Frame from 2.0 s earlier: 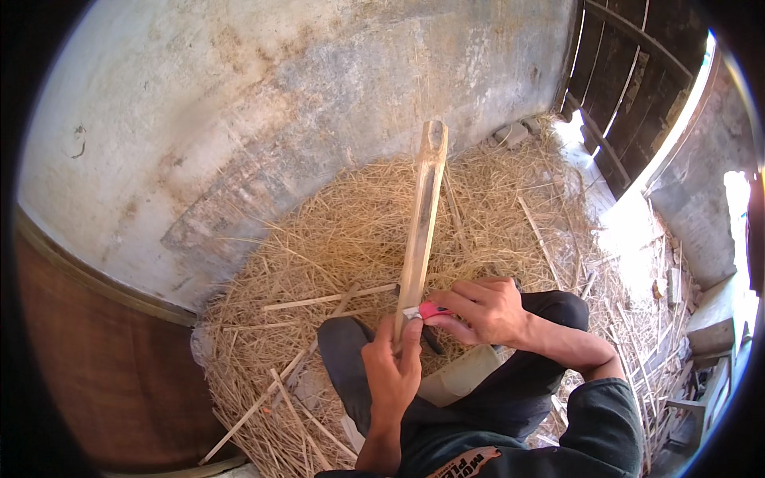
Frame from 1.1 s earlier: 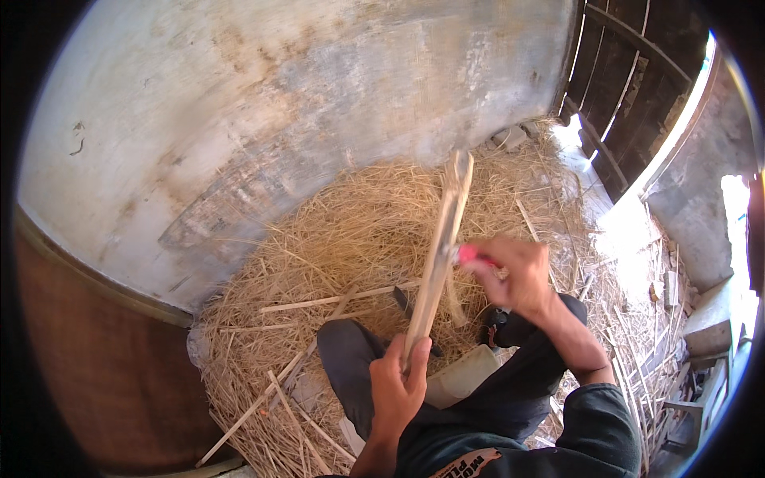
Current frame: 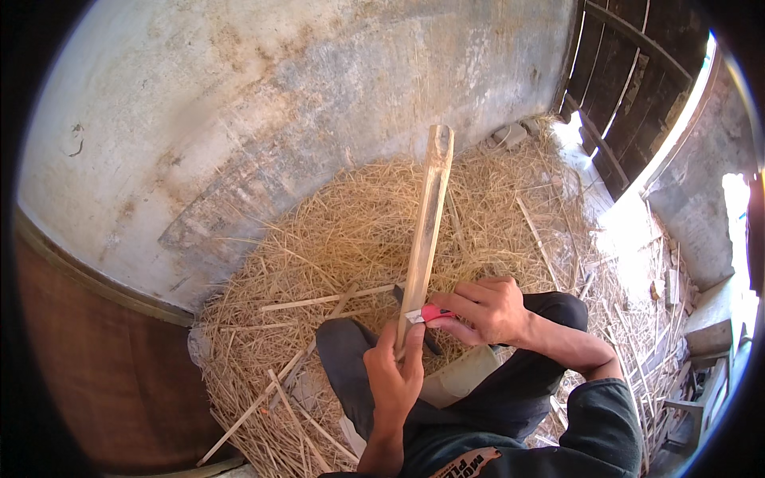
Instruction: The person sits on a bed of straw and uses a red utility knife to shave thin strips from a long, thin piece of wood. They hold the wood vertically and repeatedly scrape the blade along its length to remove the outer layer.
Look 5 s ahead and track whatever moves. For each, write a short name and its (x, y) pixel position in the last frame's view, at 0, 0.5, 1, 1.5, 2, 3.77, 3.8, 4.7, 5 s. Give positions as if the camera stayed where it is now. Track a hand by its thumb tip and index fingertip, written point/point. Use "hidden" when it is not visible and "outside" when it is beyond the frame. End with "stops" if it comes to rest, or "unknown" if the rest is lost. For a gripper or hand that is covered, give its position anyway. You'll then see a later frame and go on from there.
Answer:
long split bamboo piece: (426, 239) (428, 238) (428, 242) (441, 272) (438, 271) (423, 230) (423, 230) (438, 294) (411, 248)
red utility knife: (434, 313) (436, 307) (437, 303) (484, 222) (488, 226) (438, 303) (438, 303) (518, 186) (442, 297)
left hand: (417, 325)/(415, 331) (418, 326)/(413, 334) (416, 327)/(412, 335) (425, 349)/(421, 360) (419, 348)/(422, 363) (420, 318)/(425, 331) (420, 318)/(425, 332) (422, 372)/(424, 384) (409, 335)/(414, 346)
right hand: (434, 324)/(438, 305) (437, 319)/(443, 296) (437, 311)/(442, 289) (476, 238)/(483, 223) (495, 218)/(474, 238) (438, 316)/(444, 294) (438, 316)/(444, 294) (520, 187)/(519, 187) (440, 312)/(441, 293)

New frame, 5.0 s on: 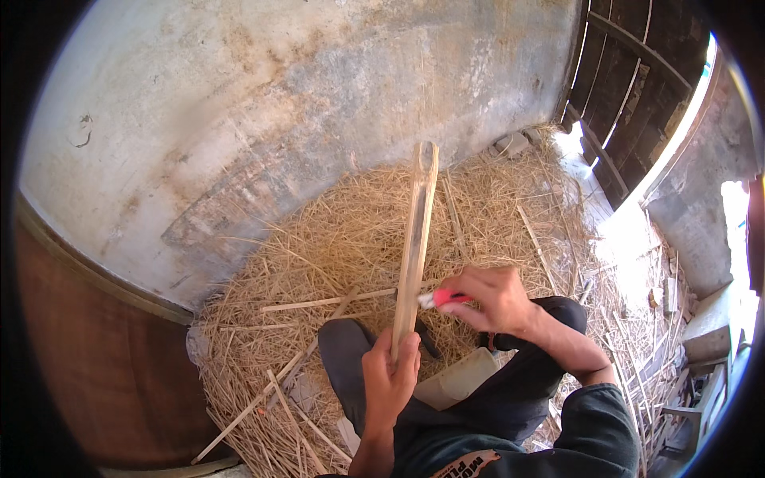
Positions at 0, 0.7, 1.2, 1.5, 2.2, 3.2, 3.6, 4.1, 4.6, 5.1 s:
long split bamboo piece: (415, 249) (425, 237) (435, 263) (439, 284) (432, 282) (444, 285) (404, 271) (410, 245) (424, 238) (424, 245)
red utility knife: (445, 296) (440, 306) (460, 263) (479, 242) (483, 240) (517, 216) (502, 235) (444, 295) (435, 311) (437, 306)
left hand: (412, 334)/(416, 344) (423, 327)/(418, 339) (426, 348)/(422, 361) (425, 363)/(420, 375) (416, 360)/(418, 375) (423, 356)/(419, 367) (399, 344)/(402, 358) (404, 328)/(410, 336) (419, 325)/(415, 329) (418, 330)/(411, 345)
right hand: (442, 311)/(444, 292) (440, 318)/(446, 296) (458, 278)/(464, 260) (472, 253)/(481, 236) (490, 235)/(469, 254) (490, 225)/(487, 228) (502, 248)/(506, 214) (443, 309)/(444, 288) (433, 323)/(438, 302) (436, 318)/(443, 296)

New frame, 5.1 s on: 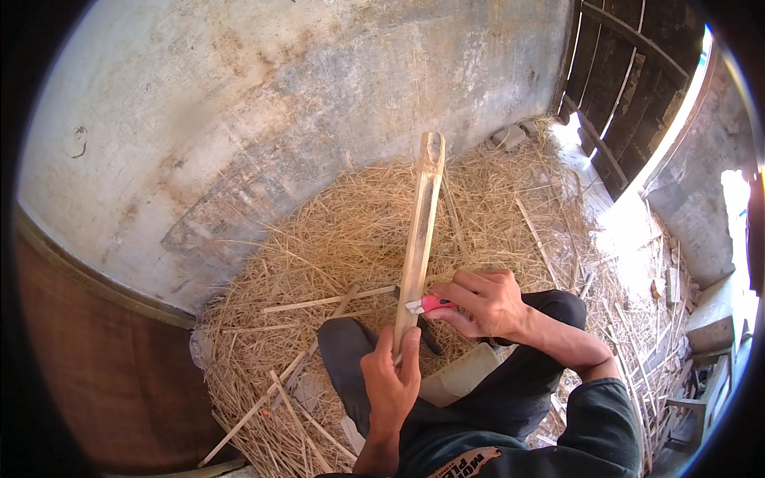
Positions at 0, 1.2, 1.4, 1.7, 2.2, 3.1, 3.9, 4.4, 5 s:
long split bamboo piece: (418, 243) (429, 284) (434, 281) (430, 277) (440, 283) (426, 284) (318, 327) (389, 307) (420, 303)
red utility knife: (433, 304) (471, 233) (474, 237) (499, 230) (499, 230) (516, 209) (462, 277) (505, 238) (511, 211)
left hand: (414, 328)/(409, 343) (414, 361)/(416, 376) (418, 360)/(421, 375) (417, 349)/(415, 362) (423, 354)/(419, 361) (411, 350)/(409, 364) (348, 318)/(357, 297) (347, 324)/(348, 304) (353, 373)/(366, 366)
right hand: (432, 317)/(439, 293) (464, 242)/(465, 231) (474, 233)/(464, 249) (470, 240)/(480, 223) (474, 232)/(484, 227) (486, 211)/(492, 221) (449, 297)/(443, 281) (483, 256)/(486, 245) (487, 227)/(493, 205)

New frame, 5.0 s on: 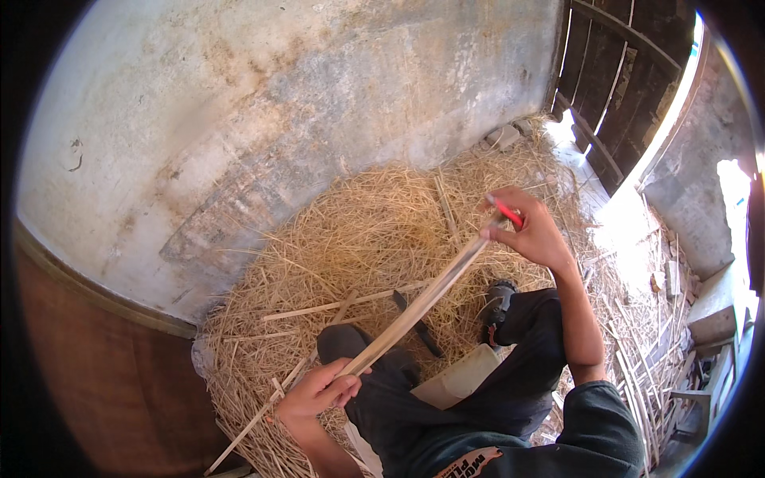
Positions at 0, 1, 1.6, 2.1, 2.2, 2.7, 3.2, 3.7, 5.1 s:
long split bamboo piece: (418, 307) (473, 210) (477, 208) (464, 206) (447, 197) (412, 172) (409, 173) (415, 173) (426, 173)
red utility knife: (508, 213) (501, 246) (506, 237) (496, 237) (484, 252) (444, 318) stops
left hand: (354, 378)/(367, 371) (446, 337)/(456, 319) (449, 341)/(451, 327) (450, 332)/(437, 334) (447, 328)/(433, 331) (451, 322)/(422, 314) (432, 319)/(420, 316) (430, 321)/(419, 313) (444, 320)/(427, 315)
right hand: (483, 229)/(490, 207) (462, 264)/(453, 246) (469, 250)/(463, 238) (486, 244)/(473, 222) (479, 262)/(464, 232) (444, 329)/(445, 306) (442, 326)/(439, 302) (441, 324)/(443, 305) (445, 326)/(445, 307)

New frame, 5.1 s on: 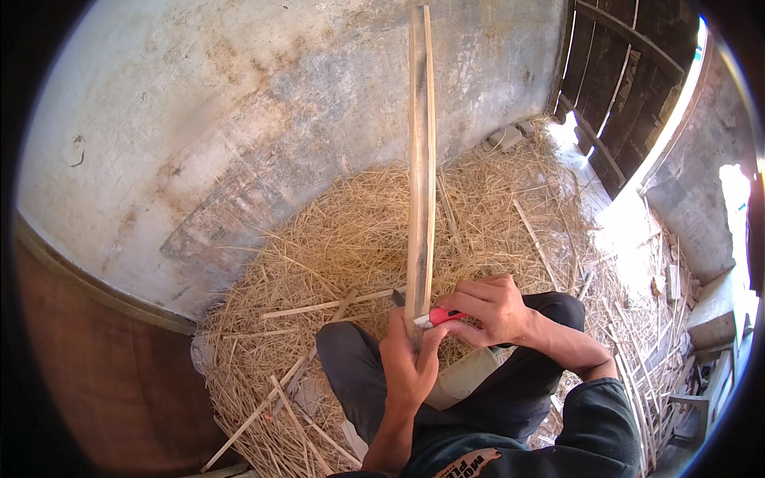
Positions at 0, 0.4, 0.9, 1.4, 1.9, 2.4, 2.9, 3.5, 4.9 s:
long split bamboo piece: (423, 173) (427, 172) (425, 180) (420, 192) (469, 244) (460, 216) (416, 192) (404, 171) (404, 187)
red utility knife: (441, 315) (440, 313) (436, 308) (434, 299) (512, 190) (484, 239) (469, 259) (437, 320) (439, 322)
left hand: (440, 321)/(423, 315) (426, 316)/(418, 319) (420, 315)/(415, 318) (417, 324)/(413, 330) (430, 364)/(427, 370) (438, 340)/(437, 342) (449, 321)/(433, 316) (458, 322)/(415, 298) (463, 322)/(421, 288)
right hand: (441, 326)/(441, 307) (438, 325)/(442, 306) (435, 319)/(437, 297) (434, 311)/(436, 290) (508, 196)/(504, 201) (450, 252)/(453, 250) (455, 273)/(456, 251) (445, 322)/(437, 306) (451, 325)/(437, 309)

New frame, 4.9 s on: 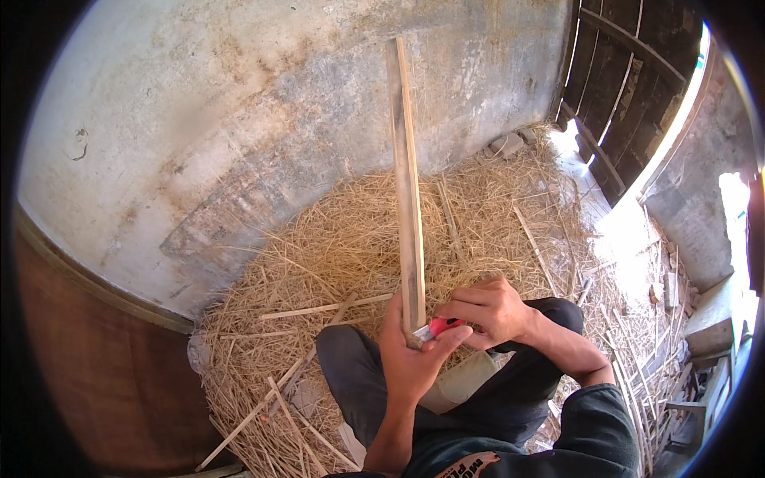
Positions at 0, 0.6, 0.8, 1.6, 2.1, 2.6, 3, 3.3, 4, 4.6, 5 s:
long split bamboo piece: (409, 191) (402, 188) (410, 188) (416, 198) (420, 205) (466, 263) (408, 230) (433, 211) (389, 182) (416, 170) (423, 170)
red utility knife: (441, 326) (433, 328) (433, 326) (436, 316) (440, 299) (518, 171) (486, 236) (470, 267) (439, 311) (428, 323) (434, 320)
left hand: (465, 326)/(424, 292) (464, 320)/(419, 285) (465, 322)/(421, 287) (442, 320)/(425, 302) (434, 325)/(422, 316) (445, 373)/(444, 359) (404, 345)/(413, 332) (425, 333)/(429, 316) (452, 330)/(411, 291) (455, 318)/(410, 295) (457, 320)/(418, 299)
right hand: (453, 329)/(440, 313) (448, 329)/(436, 317) (446, 330)/(436, 317) (442, 325)/(438, 304) (436, 314)/(438, 294) (513, 178)/(515, 179) (467, 241)/(468, 228) (432, 285)/(437, 273) (439, 327)/(438, 303) (440, 329)/(434, 312) (444, 325)/(438, 310)

